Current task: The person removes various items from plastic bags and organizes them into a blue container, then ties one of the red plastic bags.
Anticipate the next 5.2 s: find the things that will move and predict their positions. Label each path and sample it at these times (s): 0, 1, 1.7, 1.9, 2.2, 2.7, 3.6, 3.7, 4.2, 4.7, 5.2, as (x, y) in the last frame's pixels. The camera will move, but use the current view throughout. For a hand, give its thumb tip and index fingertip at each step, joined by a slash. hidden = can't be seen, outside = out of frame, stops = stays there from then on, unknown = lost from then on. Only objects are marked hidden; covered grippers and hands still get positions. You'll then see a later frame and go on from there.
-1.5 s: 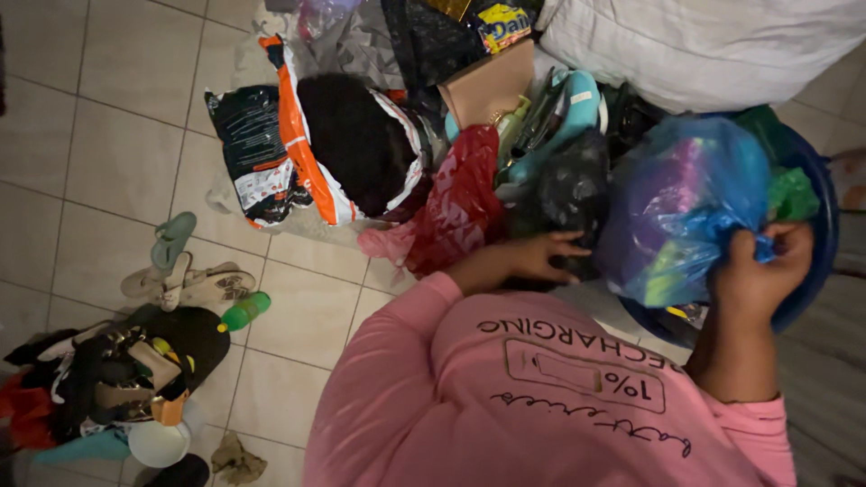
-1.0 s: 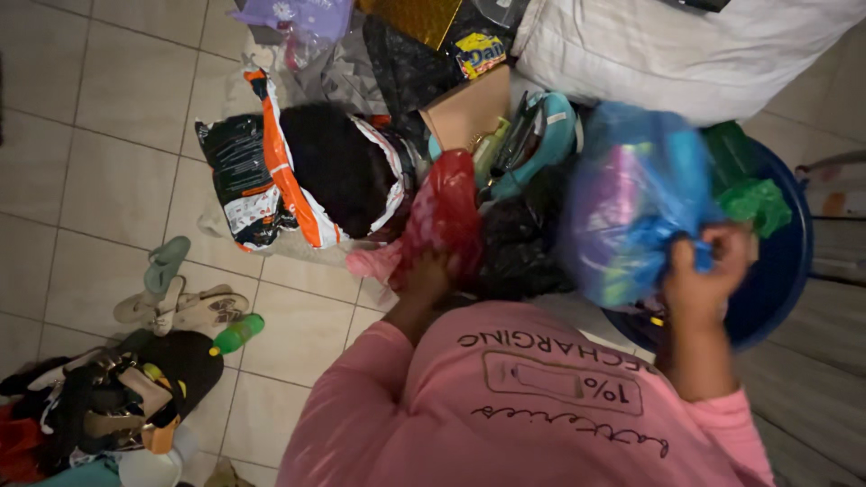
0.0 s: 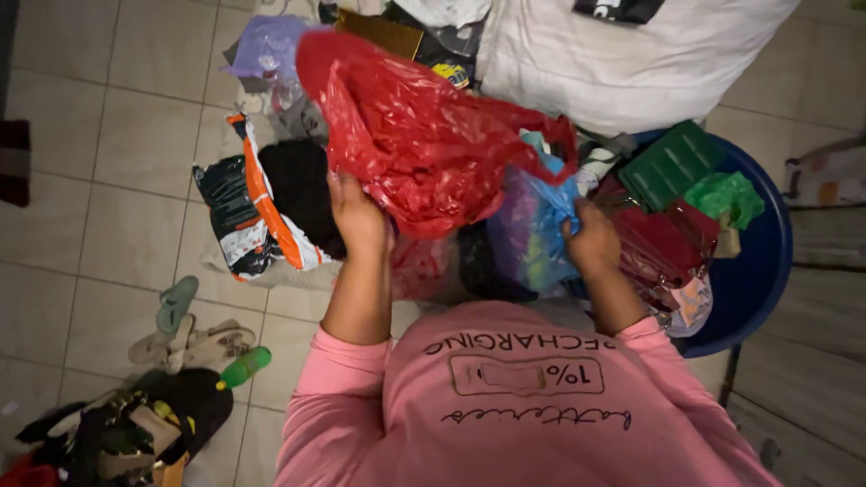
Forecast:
red plastic carrier bag: (426, 142) (498, 178) (551, 178) (580, 169) (575, 177) (501, 199) (507, 213) (512, 216) (515, 208) (491, 209) (502, 202)
filled blue plastic bag: (533, 233) (446, 273) stops
left hand: (342, 166)/(343, 141) (492, 229)/(483, 190) (533, 231)/(504, 160) (506, 201)/(510, 180) (539, 246)/(531, 199) (352, 160)/(353, 152) (380, 173)/(371, 162) (387, 173)/(388, 165) (387, 183)/(388, 189) (361, 180)/(362, 174) (360, 181)/(354, 174)
right hand: (565, 219)/(577, 195) (582, 217)/(573, 188) (605, 182)/(593, 170) (615, 182)/(600, 166) (593, 196)/(572, 189) (652, 196)/(655, 180) (618, 222)/(612, 197) (617, 235)/(615, 202) (682, 181)/(697, 151) (545, 246)/(547, 235) (570, 176)/(578, 144)

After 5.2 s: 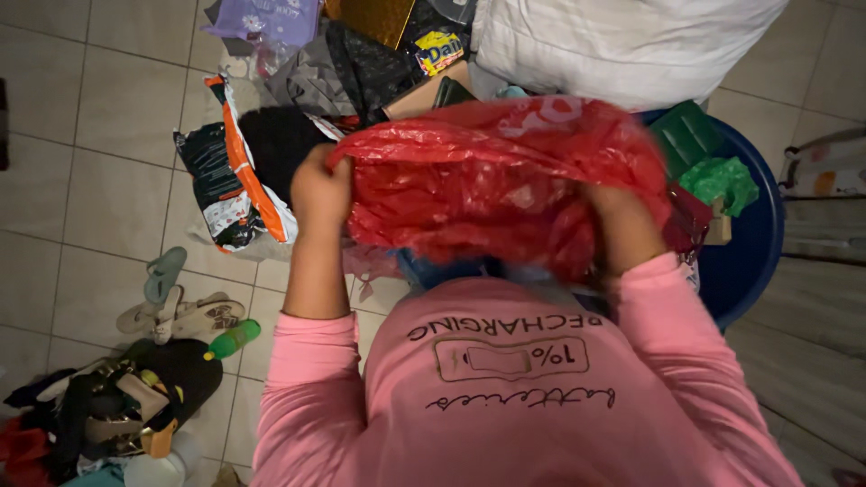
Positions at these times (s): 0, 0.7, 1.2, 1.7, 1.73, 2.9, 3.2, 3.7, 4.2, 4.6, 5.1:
red plastic carrier bag: (494, 183) (492, 160) (509, 155) (514, 130) (514, 130) (514, 130) (514, 130) (514, 130) (514, 130) (561, 124) (398, 102)
orange and black courier bag with furry black contents: (271, 156) (271, 156) (299, 170) (301, 160) (297, 159) (327, 177) (321, 171) (314, 173) (256, 168) (286, 119) (568, 128)
left hand: (343, 157)/(337, 149) (340, 157)/(330, 142) (291, 186)/(248, 190) (287, 189)/(276, 189) (286, 191)/(274, 190) (384, 193)/(380, 189) (407, 212)/(395, 200) (370, 198)/(361, 201) (266, 216)/(258, 223) (252, 197)/(244, 180) (466, 144)/(472, 131)
right hand: (564, 157)/(574, 124) (498, 177)/(508, 169) (484, 195)/(480, 181) (375, 204)/(366, 184) (375, 192)/(368, 168) (392, 185)/(396, 188) (390, 189)/(388, 193) (389, 194)/(390, 196) (420, 198)/(413, 197) (496, 165)/(507, 143) (651, 156)/(626, 140)

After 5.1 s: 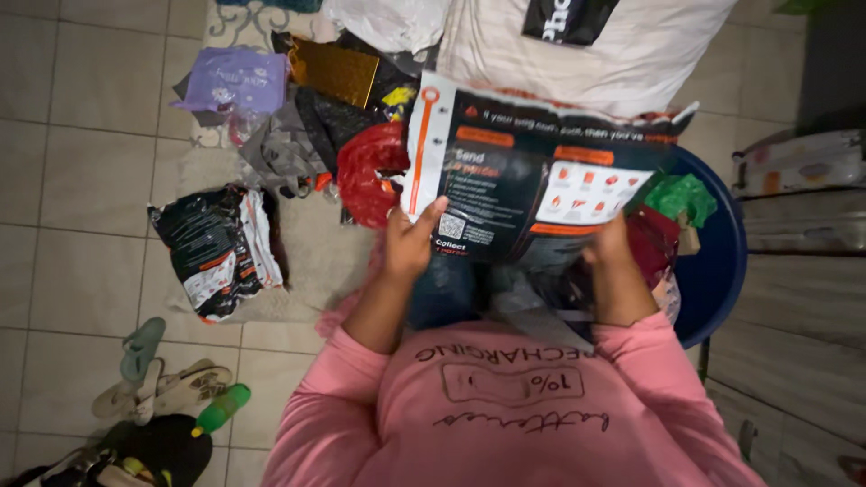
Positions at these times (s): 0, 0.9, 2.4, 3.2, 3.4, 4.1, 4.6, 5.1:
red plastic carrier bag: (372, 173) (372, 173) (537, 154) (593, 114) (597, 102) (525, 151) (504, 163) (495, 147)
orange and black courier bag with furry black contents: (534, 183) (479, 206) (578, 127) (577, 141) (568, 150) (507, 177) (496, 160) (493, 121)
left hand: (441, 204)/(446, 191) (425, 240)/(423, 229) (489, 144)/(490, 141) (533, 125)/(545, 106) (555, 152)/(575, 127) (402, 186)/(354, 151) (378, 175)/(370, 167) (399, 143)/(380, 133)
right hand: (613, 189)/(589, 176) (555, 184)/(559, 169) (511, 227)/(552, 171) (499, 212)/(538, 157) (508, 198)/(534, 154) (568, 183)/(568, 178) (603, 214)/(602, 206) (555, 199)/(545, 185)

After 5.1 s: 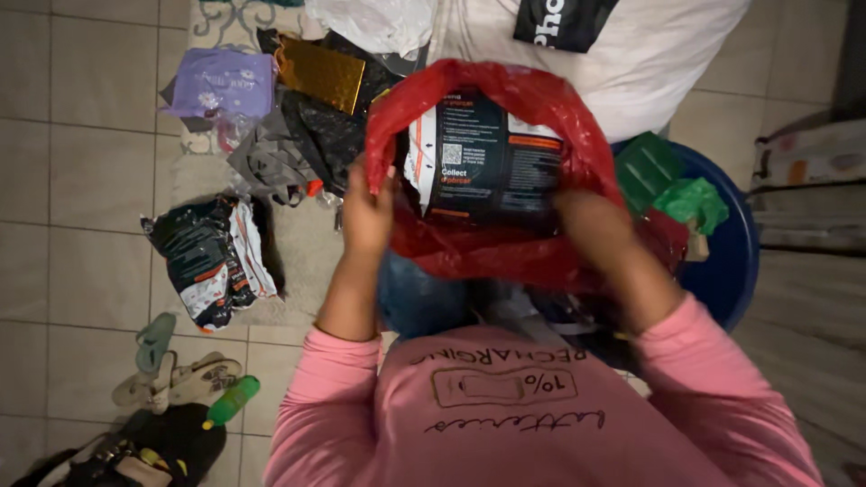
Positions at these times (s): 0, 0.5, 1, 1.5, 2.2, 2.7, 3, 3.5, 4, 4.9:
red plastic carrier bag: (490, 179) (497, 163) (478, 156) (481, 153) (480, 192) (480, 192) (480, 192) (480, 192) (480, 192) (483, 175)
filled blue plastic bag: (422, 295) (422, 295) (422, 295) (422, 295) (426, 302) (453, 286) (422, 280) (312, 246) (400, 218) (559, 169)
orange and black courier bag with furry black contents: (483, 162) (482, 145) (483, 147) (463, 151) (449, 187) stops
left hand: (391, 168)/(373, 156) (405, 208)/(389, 186) (416, 198)/(404, 191) (385, 209)/(376, 198) (411, 297)/(385, 269) (440, 286)/(413, 268) (398, 283)/(376, 266) (247, 299)/(228, 288) (312, 243)/(286, 197) (413, 132)/(401, 126)
right hand: (559, 221)/(548, 206) (424, 196)/(404, 173) (423, 183)/(410, 158) (479, 220)/(466, 170) (474, 246)/(476, 203) (483, 250)/(472, 232) (478, 245)/(469, 228) (423, 293)/(414, 216) (456, 253)/(442, 202) (599, 195)/(566, 177)

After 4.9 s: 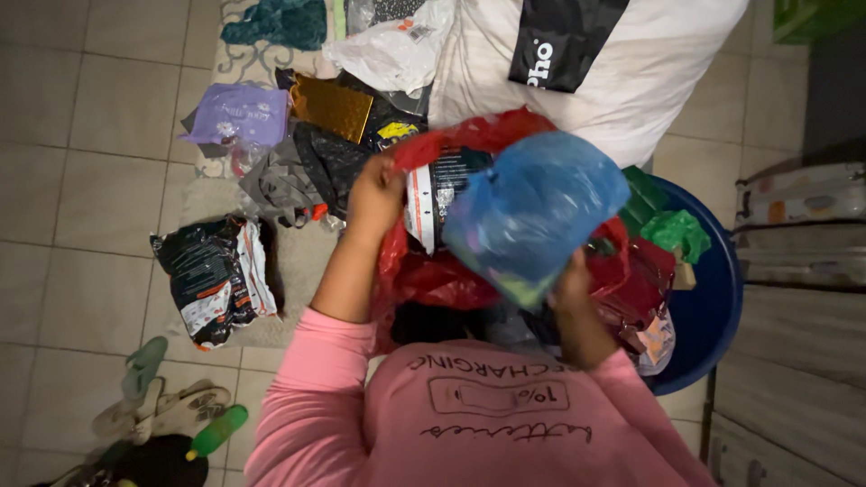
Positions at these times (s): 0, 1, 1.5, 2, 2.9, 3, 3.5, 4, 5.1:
red plastic carrier bag: (467, 216) (471, 218) (474, 204) (458, 205) (462, 189) (464, 185) (461, 193) (487, 203) (484, 208)
filled blue plastic bag: (539, 214) (458, 206) (448, 198) (504, 184) (482, 190) (493, 186) (526, 171) (535, 193) (487, 221)
left hand: (401, 174)/(390, 169) (375, 200)/(355, 176) (385, 205)/(376, 197) (468, 239)/(453, 213) (359, 214)/(357, 209) (377, 223)/(376, 216) (518, 238)/(530, 206) (521, 237)/(524, 222) (431, 251)/(432, 244)
right hand: (574, 239)/(545, 221) (451, 254)/(438, 195) (433, 245)/(422, 196) (458, 226)/(455, 194) (504, 216)/(513, 175) (500, 207)/(515, 169) (497, 235)/(511, 195) (634, 241)/(627, 239) (598, 203)/(599, 179)

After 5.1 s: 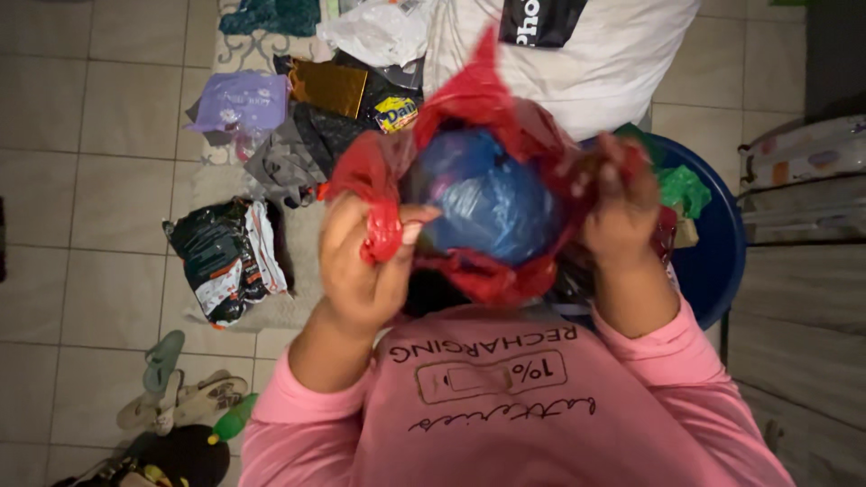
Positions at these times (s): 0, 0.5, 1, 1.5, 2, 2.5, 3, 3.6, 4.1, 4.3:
red plastic carrier bag: (480, 183) (422, 234) (410, 241) (401, 249) (394, 249) (421, 268) (442, 260) (433, 269) (458, 214) (453, 212)
filled blue plastic bag: (480, 193) (441, 219) (433, 217) (417, 226) (447, 257) (475, 286) (460, 276) (437, 266) hidden hidden
left hand: (424, 229)/(425, 221) (445, 244)/(425, 248) (442, 287)/(402, 298) (434, 324)/(411, 316) (482, 276)/(446, 271) (426, 274)/(425, 250) (346, 238)/(366, 254) (347, 228)/(365, 252) (384, 170)/(401, 187) (422, 214)/(406, 176)
right hand: (600, 170)/(600, 144) (433, 284)/(432, 260) (407, 282)/(401, 277) (382, 265)/(374, 265) (460, 298)/(449, 288) (457, 263)/(454, 246) (576, 255)/(573, 231) (494, 245)/(482, 237) (539, 154)/(532, 151) (504, 172)/(507, 159)

